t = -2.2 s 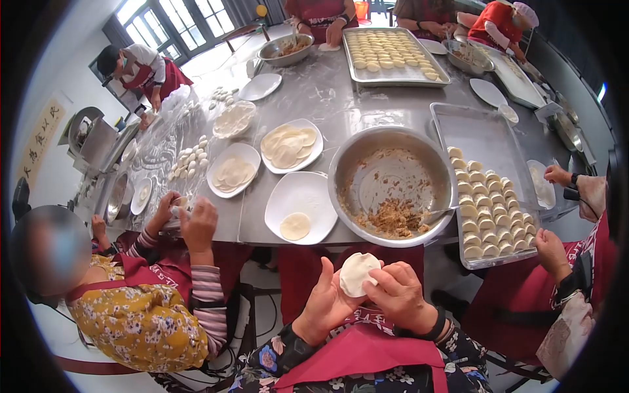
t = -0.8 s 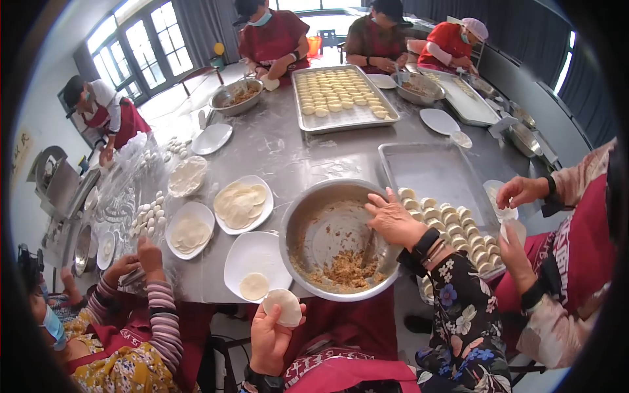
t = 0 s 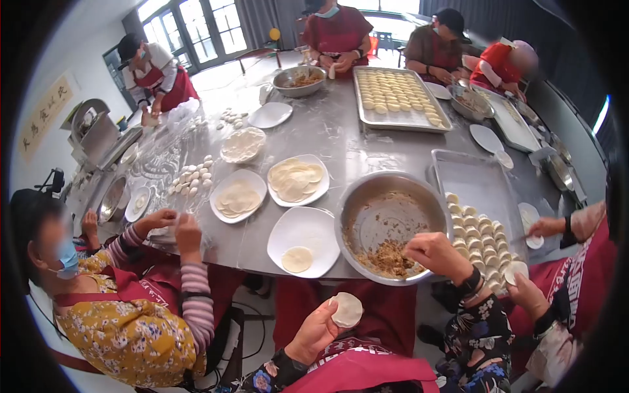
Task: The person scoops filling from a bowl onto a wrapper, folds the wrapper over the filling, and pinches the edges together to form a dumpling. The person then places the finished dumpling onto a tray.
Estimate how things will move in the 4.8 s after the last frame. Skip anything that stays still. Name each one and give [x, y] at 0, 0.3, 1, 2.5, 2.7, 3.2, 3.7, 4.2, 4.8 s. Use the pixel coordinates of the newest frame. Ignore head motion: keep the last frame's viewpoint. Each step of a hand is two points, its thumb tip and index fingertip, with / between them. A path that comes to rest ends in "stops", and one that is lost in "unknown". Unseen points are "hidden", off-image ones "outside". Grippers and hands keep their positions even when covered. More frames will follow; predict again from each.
round white dumpling wrapper: [346, 309] [344, 299] [361, 280] [359, 269] [374, 268] [370, 270] [366, 273] [335, 264] [344, 269]
flat metal filling spatula: [406, 259] [440, 255] [416, 258] [420, 262] [413, 268] [396, 288] [398, 281] [410, 258] [394, 264]
left hand: [335, 301]/[350, 297] [330, 293]/[345, 286] [350, 275]/[360, 268] [334, 260]/[357, 255] [339, 257]/[372, 250] [333, 260]/[368, 253] [331, 262]/[364, 255] [304, 257]/[329, 248] unknown
right hand: [410, 255]/[413, 254] [456, 250]/[455, 249] [436, 262]/[434, 260] [446, 265]/[436, 261] [441, 270]/[430, 265] [407, 312]/[403, 305] [433, 285]/[428, 281] [426, 260]/[422, 255] [409, 270]/[404, 265]

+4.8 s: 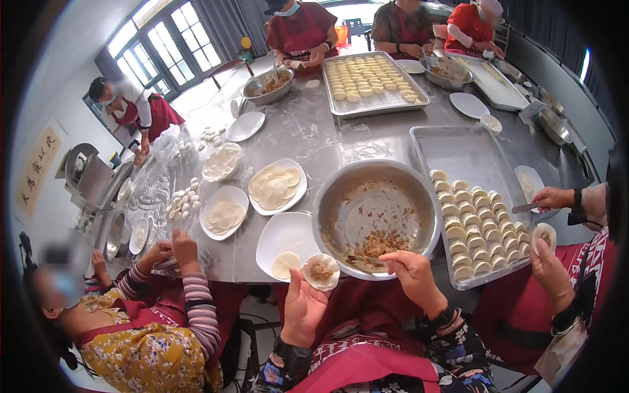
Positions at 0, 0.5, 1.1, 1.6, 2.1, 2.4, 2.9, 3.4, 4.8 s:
round white dumpling wrapper: [320, 272] [328, 275] [342, 274] [322, 277] [361, 291] [362, 300] [361, 307] [352, 299] [358, 300]
flat metal filling spatula: [369, 260] [364, 264] [380, 279] [411, 266] [393, 274] stops
right hand: [389, 264]/[384, 259] [407, 269]/[397, 263] [421, 278]/[413, 276] [419, 277]/[414, 271] [384, 308]/[382, 298] [373, 315]/[370, 313] [366, 307]/[366, 302] [367, 307]/[367, 296] [374, 305]/[377, 298]

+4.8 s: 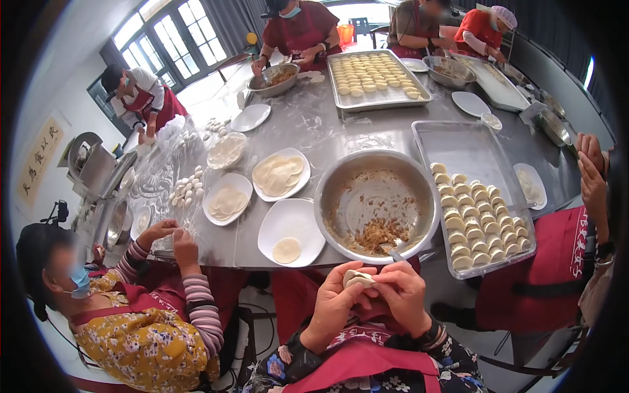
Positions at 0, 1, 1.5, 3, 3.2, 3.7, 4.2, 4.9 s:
round white dumpling wrapper: [359, 280] [368, 286] [367, 281] [365, 280] [366, 281] [364, 285] [363, 294] [374, 294]
left hand: [359, 282]/[361, 263] [369, 290]/[376, 275] [365, 286]/[369, 268] [362, 283]/[369, 267] [366, 288]/[370, 268] [362, 287]/[364, 263] [369, 294]/[367, 269] [378, 296]/[378, 281]
right hand: [374, 285]/[377, 277] [376, 284]/[382, 280] [373, 285]/[379, 279] [366, 281]/[372, 277] [367, 280]/[374, 275] [364, 283]/[369, 280] [366, 292]/[361, 286] [378, 296]/[376, 287]

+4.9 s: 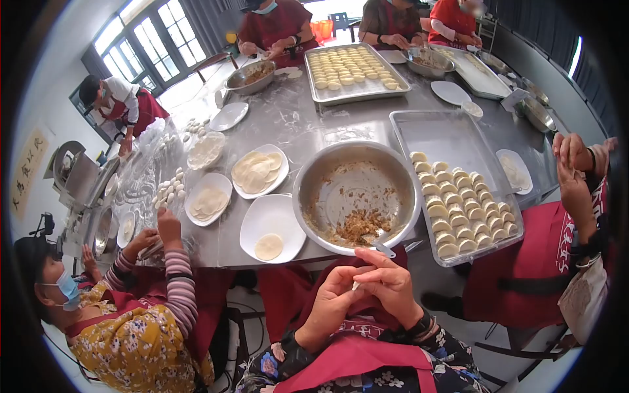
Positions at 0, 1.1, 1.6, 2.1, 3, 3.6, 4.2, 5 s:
round white dumpling wrapper: [356, 286] [384, 280] [371, 282] [363, 282] [365, 287] [367, 290] [399, 274] [433, 211]
left hand: [361, 288]/[360, 273] [354, 268]/[382, 264] [352, 270]/[379, 265] [349, 268]/[375, 263] [353, 264]/[379, 265] [355, 264]/[386, 268] [373, 254]/[406, 253] [352, 218]/[377, 209]
right hand: [360, 288]/[357, 278] [387, 279]/[387, 259] [381, 275]/[377, 264] [370, 275]/[366, 264] [364, 294]/[361, 288] [372, 287]/[368, 285] [405, 271]/[399, 255] [442, 203]/[427, 197]

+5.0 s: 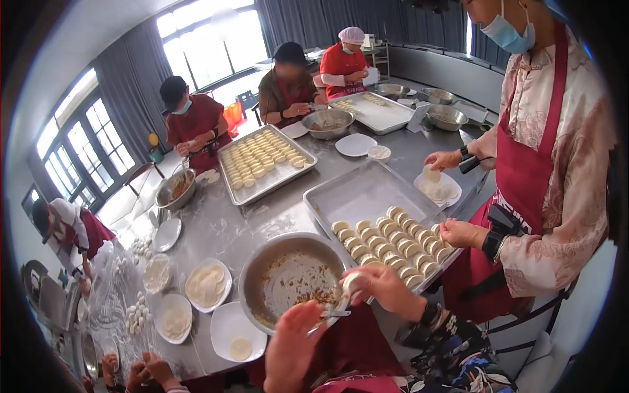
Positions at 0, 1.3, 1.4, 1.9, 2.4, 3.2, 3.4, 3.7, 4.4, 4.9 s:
flat metal filling spatula: [332, 313] [332, 313] [332, 313] [332, 313] [313, 321] hidden hidden hidden [319, 303] [316, 317]
round white dumpling wrapper: [240, 349] [240, 349] [240, 349] [240, 349] [250, 345] [246, 349] [268, 343] [270, 340] [246, 344] [265, 351]
left hand: [281, 322]/[300, 306] [200, 360]/[208, 354] [194, 353]/[199, 349] [237, 342]/[234, 336] [244, 342]/[240, 340] [240, 351]/[239, 341] [261, 346]/[263, 333] [261, 341]/[265, 329] [227, 350]/[241, 335] [246, 354]/[262, 340]
right hand: [356, 277]/[344, 275] [363, 211]/[357, 208] [364, 207]/[357, 201] [364, 312]/[351, 298] [319, 333]/[316, 331] [297, 315]/[295, 313] [297, 318]/[296, 316] [298, 317]/[297, 316] [318, 286]/[313, 288] [321, 313]/[317, 310]

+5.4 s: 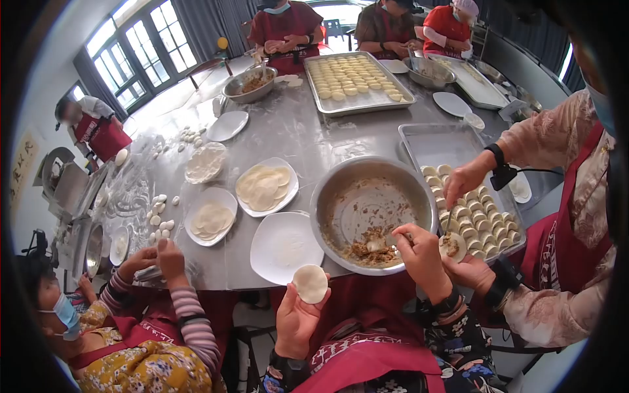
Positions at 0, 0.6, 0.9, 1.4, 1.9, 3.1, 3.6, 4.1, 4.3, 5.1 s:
flat metal filling spatula: [395, 244] [381, 240] [377, 241] [379, 245] [385, 233] [372, 238] [371, 249] [371, 246] [380, 258] [397, 271]
round white dumpling wrapper: [310, 283] [305, 278] [307, 277] [316, 279] [306, 270] [314, 264] [313, 265] [329, 269] [357, 264] [377, 273]
left hand: [288, 283]/[308, 270] [283, 280]/[302, 267] [288, 280]/[305, 269] [295, 281]/[312, 269] [278, 270]/[299, 256] [279, 265]/[299, 251] [282, 268]/[300, 255] [290, 266]/[312, 252] [312, 260]/[338, 246] [333, 266]/[360, 253]
right hand: [401, 237]/[398, 234] [386, 236]/[385, 236] [381, 239]/[379, 237] [391, 239]/[386, 240] [395, 215]/[388, 220] [391, 237]/[386, 234] [380, 250]/[375, 246] [413, 239]/[399, 238] [417, 269]/[409, 262] [436, 262]/[426, 262]

